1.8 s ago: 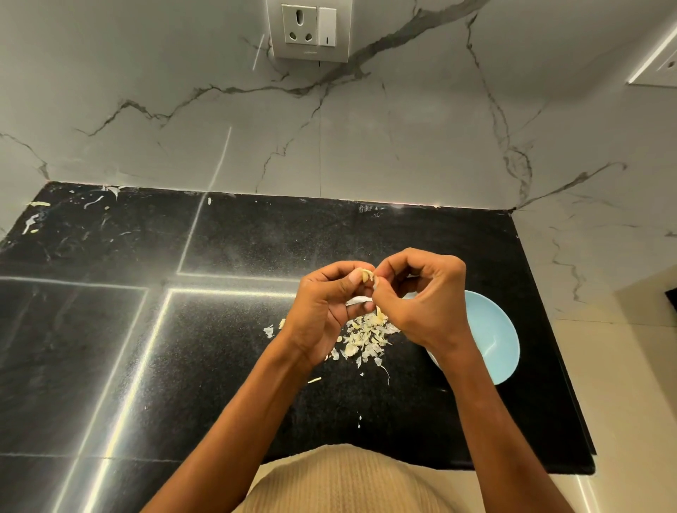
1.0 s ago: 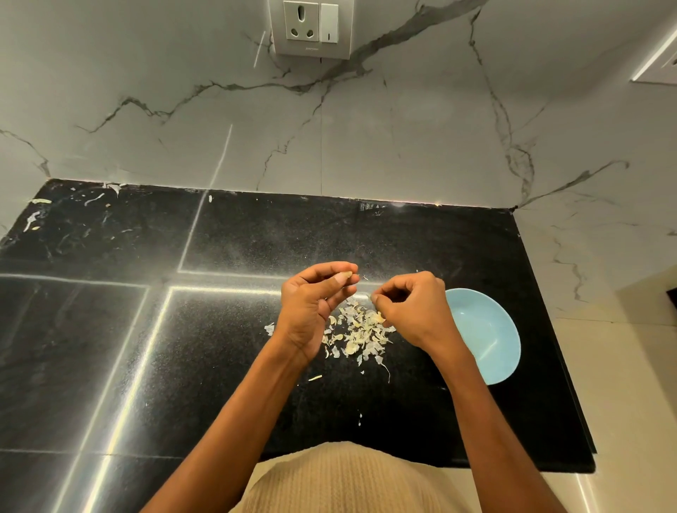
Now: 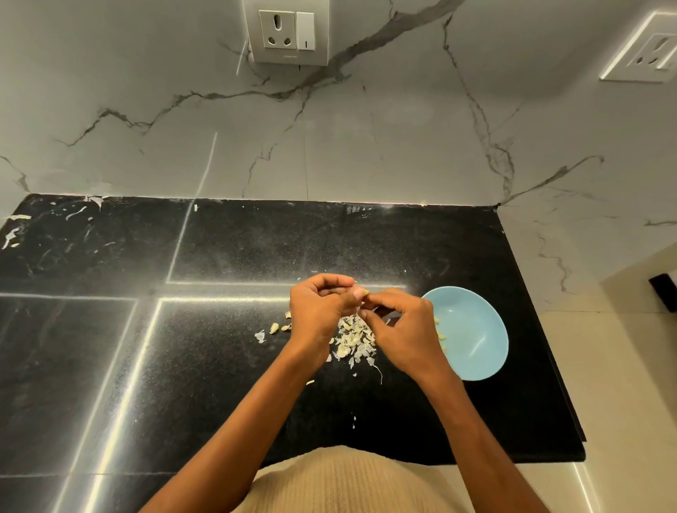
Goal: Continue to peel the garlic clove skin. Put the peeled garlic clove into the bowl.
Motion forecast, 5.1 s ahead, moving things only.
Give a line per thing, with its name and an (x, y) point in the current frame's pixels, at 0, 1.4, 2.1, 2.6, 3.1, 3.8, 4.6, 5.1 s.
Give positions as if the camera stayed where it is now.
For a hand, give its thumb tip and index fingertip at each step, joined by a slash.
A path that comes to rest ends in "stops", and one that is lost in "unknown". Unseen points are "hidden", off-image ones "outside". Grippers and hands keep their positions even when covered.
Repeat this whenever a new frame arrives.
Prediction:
garlic clove with papery skin: hidden hidden hidden hidden (288, 316) (301, 314) (340, 304) (340, 297)
left hand: (361, 294)/(353, 286) (435, 338)/(435, 300) (348, 333)/(364, 305) (283, 349)/(290, 319) (273, 358)/(273, 325) (286, 324)/(289, 306) (337, 303)/(342, 305) (345, 305)/(347, 302)
right hand: (359, 312)/(357, 296) (438, 337)/(443, 314) (363, 328)/(353, 309) (319, 330)/(303, 312) (300, 317)/(289, 313) (300, 317)/(299, 309) (340, 303)/(344, 304) (337, 296)/(346, 301)

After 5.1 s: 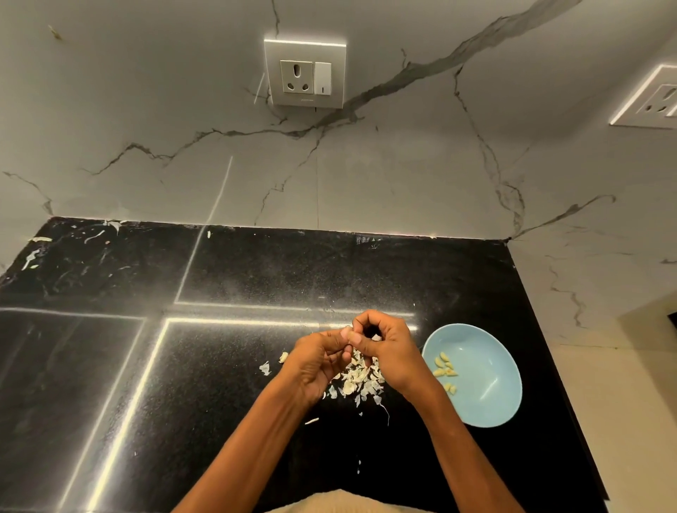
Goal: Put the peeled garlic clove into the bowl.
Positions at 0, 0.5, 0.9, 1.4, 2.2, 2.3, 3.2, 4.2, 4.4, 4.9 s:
garlic clove with papery skin: (348, 334) (346, 330) (348, 316) (352, 319) (352, 316) (351, 317) (359, 319) (346, 298) (348, 279) (350, 272)
left hand: (353, 342)/(355, 339) (356, 342)/(355, 334) (349, 319)/(346, 314) (351, 323)/(345, 315) (347, 322)/(347, 310) (347, 324)/(347, 313) (354, 317)/(354, 316) (348, 303)/(343, 295) (344, 289)/(341, 274) (347, 282)/(348, 263)
right hand: (345, 333)/(355, 339) (346, 331)/(350, 336) (351, 320)/(351, 316) (357, 320)/(352, 326) (357, 319)/(351, 317) (356, 320)/(351, 320) (357, 319)/(357, 320) (353, 315)/(355, 296) (355, 285)/(358, 277) (361, 281)/(360, 275)

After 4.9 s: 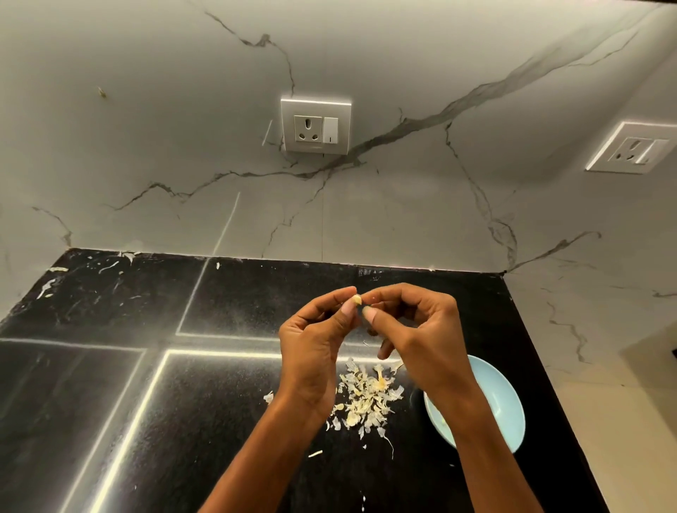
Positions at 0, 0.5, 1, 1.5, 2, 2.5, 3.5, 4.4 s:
garlic clove with papery skin: (357, 299) (362, 302) (362, 293) (367, 290) (378, 274) (375, 274) (363, 280) (355, 285)
left hand: (354, 308)/(355, 292) (362, 310)/(358, 293) (356, 301)/(359, 284) (359, 297)/(363, 287) (368, 280)/(374, 268) (349, 284)/(370, 270) (353, 273)/(367, 272) (347, 283)/(355, 284)
right hand: (367, 308)/(366, 303) (374, 306)/(365, 301) (380, 302)/(367, 289) (378, 294)/(371, 290) (389, 277)/(382, 271) (383, 274)/(379, 268) (382, 281)/(372, 279) (357, 302)/(364, 292)

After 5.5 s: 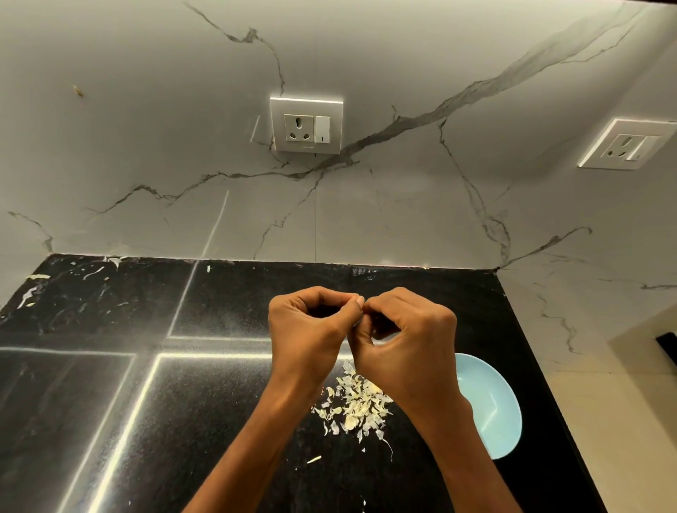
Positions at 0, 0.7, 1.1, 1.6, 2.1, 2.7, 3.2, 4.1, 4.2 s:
garlic clove with papery skin: (362, 304) (357, 312) (363, 310) (364, 314) (368, 319) (370, 311) (365, 312) stops
left hand: (358, 300)/(359, 300) (357, 305)/(361, 304) (352, 306)/(358, 301) (358, 309)/(361, 304) (360, 310)/(365, 308) (364, 307)/(370, 298) (361, 306)/(365, 296) (365, 310)/(373, 315) (366, 311)/(375, 314)
right hand: (356, 313)/(360, 310) (388, 290)/(388, 288) (382, 309)/(378, 315) (376, 316)/(373, 312) (370, 316)/(367, 313) (370, 308)/(371, 306) (378, 307)/(376, 304) (366, 307)/(369, 309) (367, 305)/(368, 310)

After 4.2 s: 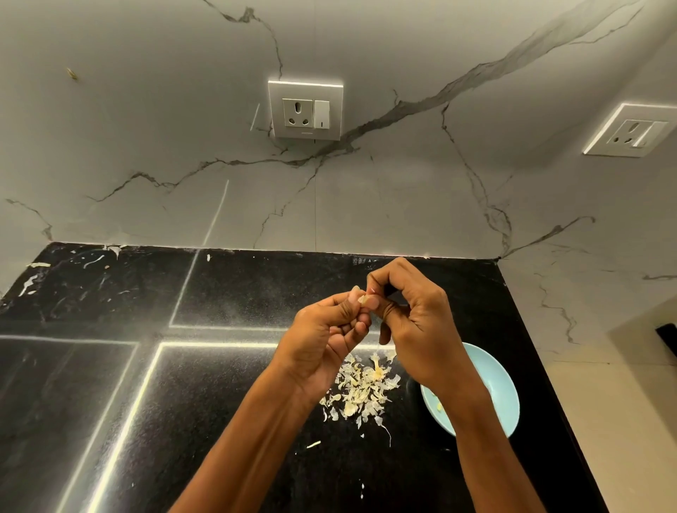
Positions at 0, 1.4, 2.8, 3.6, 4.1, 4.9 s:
garlic clove with papery skin: (362, 298) (348, 286) (366, 289) (374, 294) stops
left hand: (365, 297)/(373, 300) (351, 287)/(358, 276) (363, 296)/(361, 274) (372, 297)/(372, 292) (368, 297)/(371, 294) (360, 291)/(367, 287)
right hand: (366, 292)/(367, 296) (368, 296)/(374, 291) (369, 295)/(369, 280) (375, 301)/(378, 289) (376, 299)/(377, 289) (376, 293)/(379, 270)

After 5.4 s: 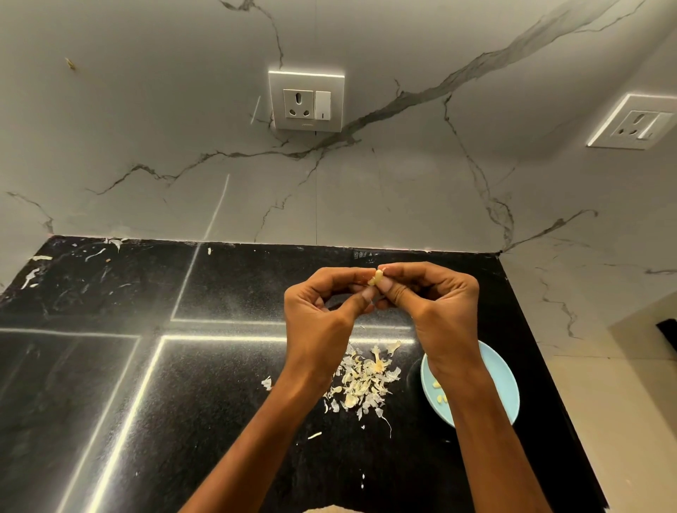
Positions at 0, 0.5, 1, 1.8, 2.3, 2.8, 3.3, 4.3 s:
garlic clove with papery skin: (377, 277) (368, 282) (368, 278) (373, 282) (373, 284) (370, 287) (369, 277) (354, 283)
left hand: (374, 289)/(371, 275) (362, 279)/(363, 273) (366, 286)/(359, 270) (364, 291)/(365, 275) (362, 294)/(364, 280) (357, 294)/(362, 281) (367, 284)/(359, 268) (351, 283)/(350, 269)
right hand: (381, 280)/(384, 268) (372, 286)/(373, 280) (378, 282)/(372, 278) (381, 278)/(373, 283) (380, 277)/(372, 288) (374, 280)/(370, 284) (374, 274)/(373, 272) (368, 285)/(372, 290)

